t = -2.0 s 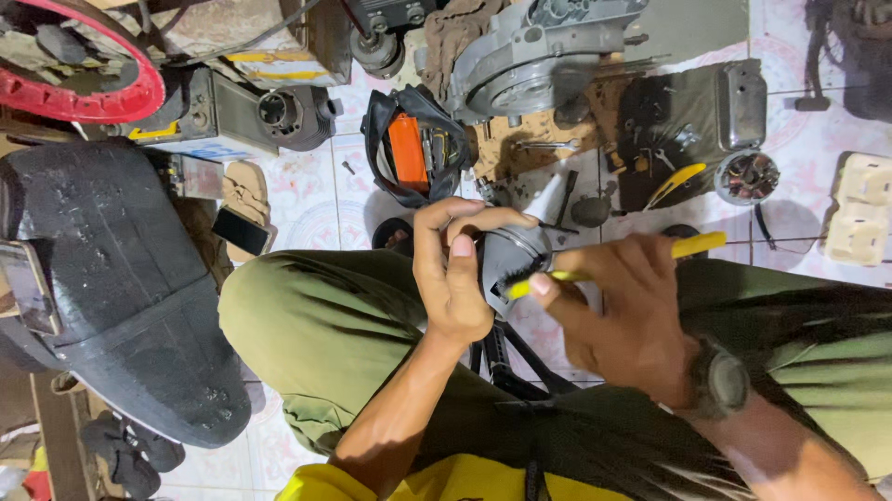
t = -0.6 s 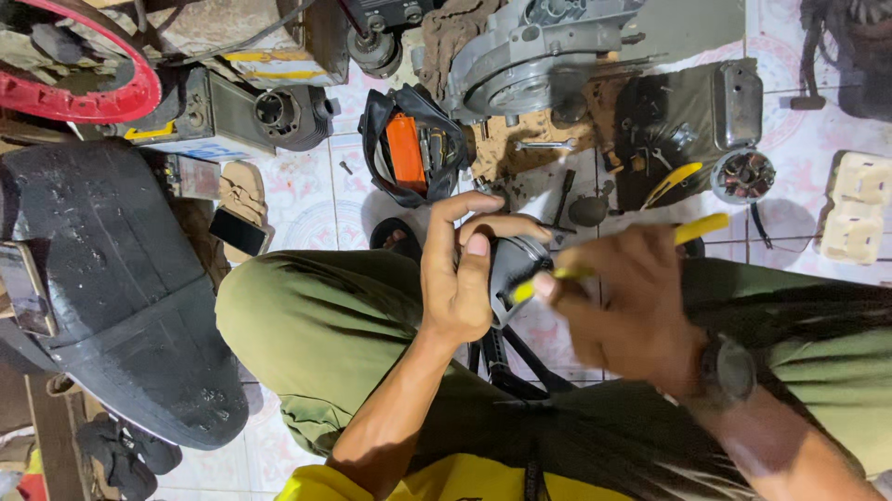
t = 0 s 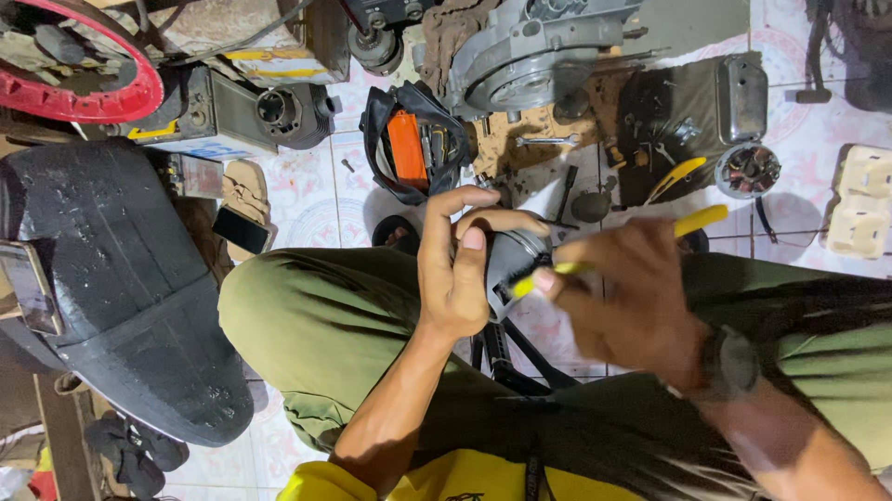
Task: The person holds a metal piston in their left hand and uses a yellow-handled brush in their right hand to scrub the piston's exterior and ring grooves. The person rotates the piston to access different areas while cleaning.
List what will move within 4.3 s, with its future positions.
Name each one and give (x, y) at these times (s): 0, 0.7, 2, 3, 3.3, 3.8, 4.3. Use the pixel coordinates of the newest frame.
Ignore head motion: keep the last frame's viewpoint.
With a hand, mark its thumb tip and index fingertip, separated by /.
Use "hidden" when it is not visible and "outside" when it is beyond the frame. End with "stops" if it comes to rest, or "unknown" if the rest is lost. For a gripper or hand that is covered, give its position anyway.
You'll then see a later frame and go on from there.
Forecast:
yellow-handled brush: (619, 250) (615, 254) (635, 234) (632, 232) (615, 253) stops
right hand: (575, 277)/(544, 278) (562, 292)/(533, 283) (582, 262)/(552, 264) (574, 263)/(552, 265) (566, 286)/(535, 284) (568, 295)/(530, 293) (557, 293)/(524, 286)

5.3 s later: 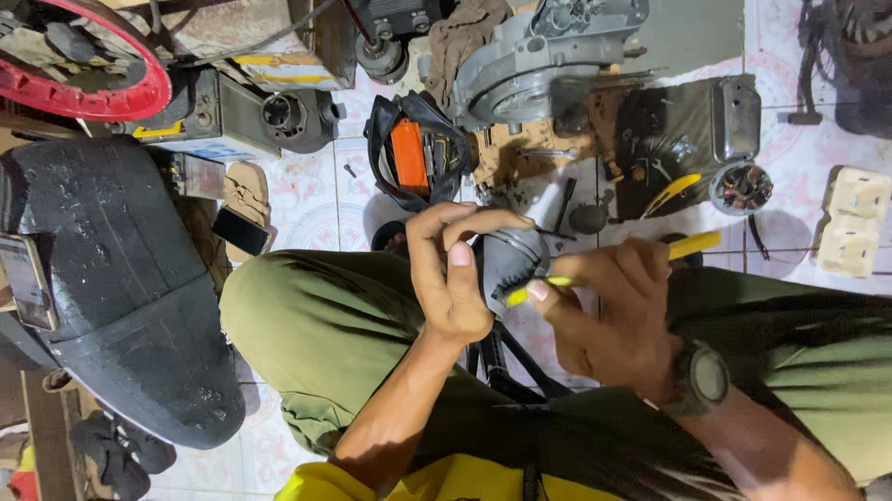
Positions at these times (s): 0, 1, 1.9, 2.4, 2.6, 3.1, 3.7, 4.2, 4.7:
gray metal piston: (510, 264) (508, 267) (519, 263) (525, 241) (529, 242) (500, 243) (483, 247) (483, 251) (475, 249)
yellow-handled brush: (612, 269) (615, 264) (635, 234) (647, 231) (651, 227) (583, 264) (558, 281) (555, 290) (553, 293)
left hand: (464, 250)/(469, 219) (458, 254)/(467, 223) (501, 282)/(477, 181) (485, 249)/(513, 183) (505, 252)/(498, 169) (448, 214)/(471, 174) (425, 224)/(441, 177) (422, 232)/(440, 181) (407, 230)/(427, 182)
right hand: (555, 299)/(525, 291) (564, 280)/(543, 283) (623, 236)/(601, 237) (609, 235)/(592, 231) (609, 233)/(587, 228) (557, 265)/(525, 254) (545, 283)/(514, 267) (541, 290)/(507, 269) (535, 294)/(503, 277)

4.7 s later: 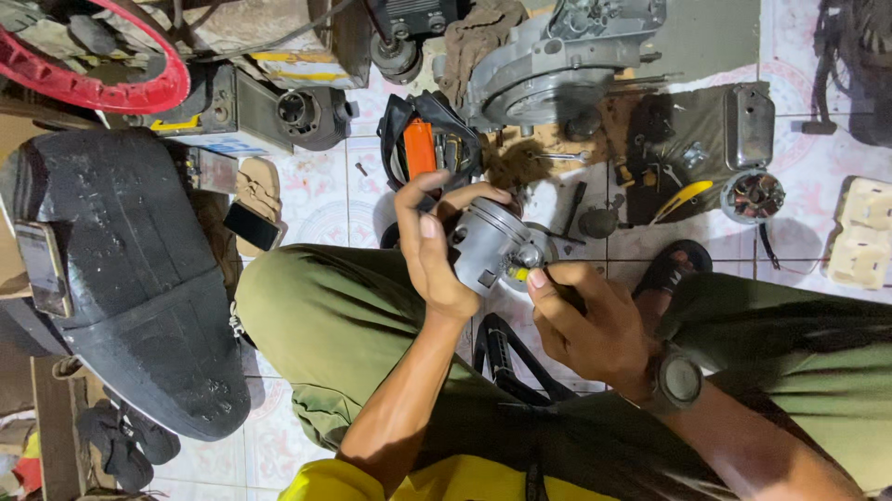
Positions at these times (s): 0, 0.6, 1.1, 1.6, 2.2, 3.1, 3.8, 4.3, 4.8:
left hand: (422, 224)/(441, 178) (428, 227)/(444, 178) (412, 220)/(433, 178) (416, 220)/(438, 179) (407, 214)/(437, 177) (430, 219)/(446, 176) (426, 245)/(445, 182) (437, 259)/(455, 193) (459, 258)/(473, 200)

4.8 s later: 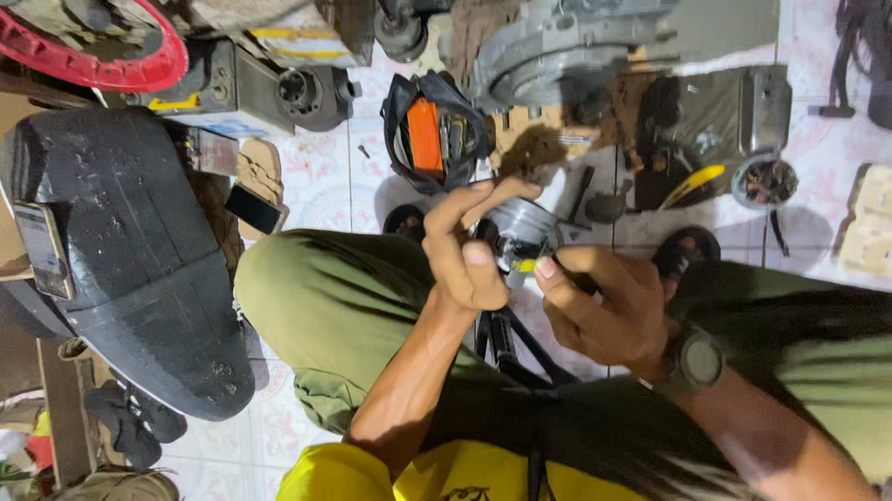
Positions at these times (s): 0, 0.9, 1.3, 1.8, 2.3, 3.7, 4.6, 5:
yellow-handled brush: (574, 278) (586, 273) (591, 269) (596, 268) (625, 270) (595, 267) (587, 265) (585, 271)
left hand: (469, 245)/(485, 185) (472, 266)/(483, 197) (455, 268)/(468, 205) (477, 272)/(484, 206) (481, 272)/(492, 209) (483, 273)/(497, 203) (458, 251)/(477, 182) (471, 262)/(491, 193)
right hand: (556, 271)/(514, 256) (575, 264)/(540, 256) (572, 263)/(541, 257) (576, 262)/(544, 255) (591, 266)/(565, 260) (575, 268)/(543, 258) (573, 262)/(545, 263) (561, 271)/(535, 268)

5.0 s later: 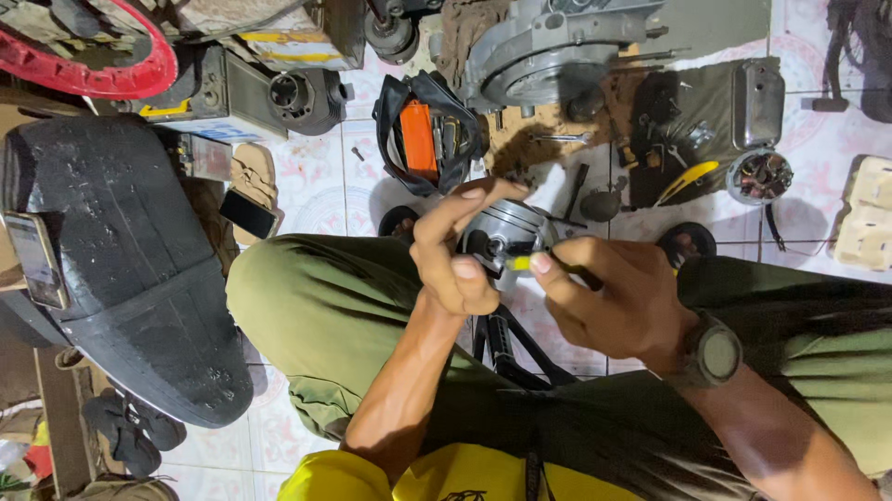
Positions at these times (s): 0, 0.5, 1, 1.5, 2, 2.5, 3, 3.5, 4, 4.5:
gray metal piston: (502, 241) (500, 240) (513, 224) (513, 227) (517, 230) (522, 233) (521, 232) (517, 228) (517, 228) (523, 231)
yellow-handled brush: (577, 270) (577, 268) (635, 234) (635, 222) (613, 234) (609, 244) (605, 251) (605, 246) (597, 252) (608, 236)
left hand: (458, 265)/(478, 194) (449, 261)/(470, 187) (468, 193)/(480, 148) (470, 191)/(487, 155) (466, 174)/(491, 177) (478, 180)/(495, 177) (477, 182)/(492, 180) (464, 176)/(492, 172) (460, 179)/(491, 171) (476, 180)/(499, 171)
right hand: (552, 271)/(526, 268) (561, 273)/(524, 262) (617, 231)/(605, 214) (595, 241)/(580, 232) (561, 249)/(548, 255) (554, 264)/(557, 272) (549, 270)/(555, 276) (555, 258)/(526, 251) (539, 268)/(521, 263) (554, 262)/(533, 250)

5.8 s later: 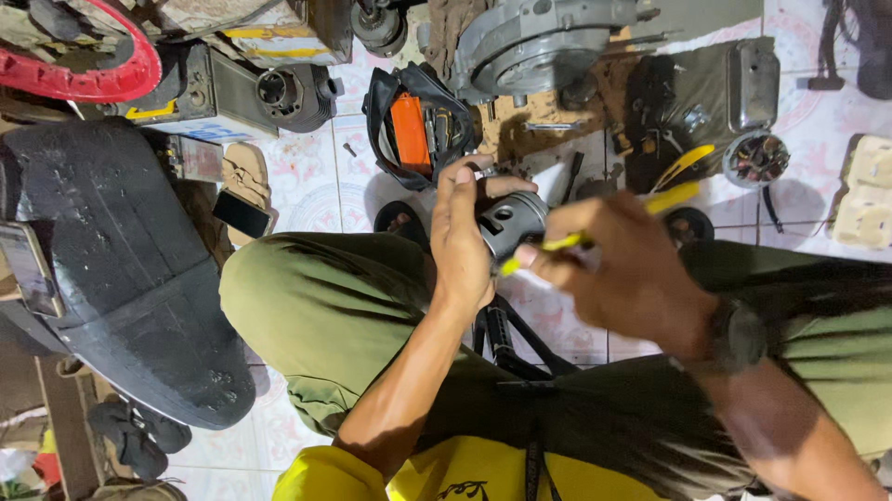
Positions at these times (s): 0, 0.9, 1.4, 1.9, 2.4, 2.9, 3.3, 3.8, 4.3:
yellow-handled brush: (598, 230) (616, 215) (621, 214) (618, 216) (622, 217) (624, 215) (594, 241) (601, 239) (606, 234)
right hand: (528, 258)/(552, 233) (550, 238)/(573, 222) (552, 240)/(555, 224) (571, 235)/(541, 233) (585, 233)/(543, 232) (583, 230)/(544, 230) (554, 269)/(513, 261) (524, 260)/(552, 241) (526, 250)/(556, 238)

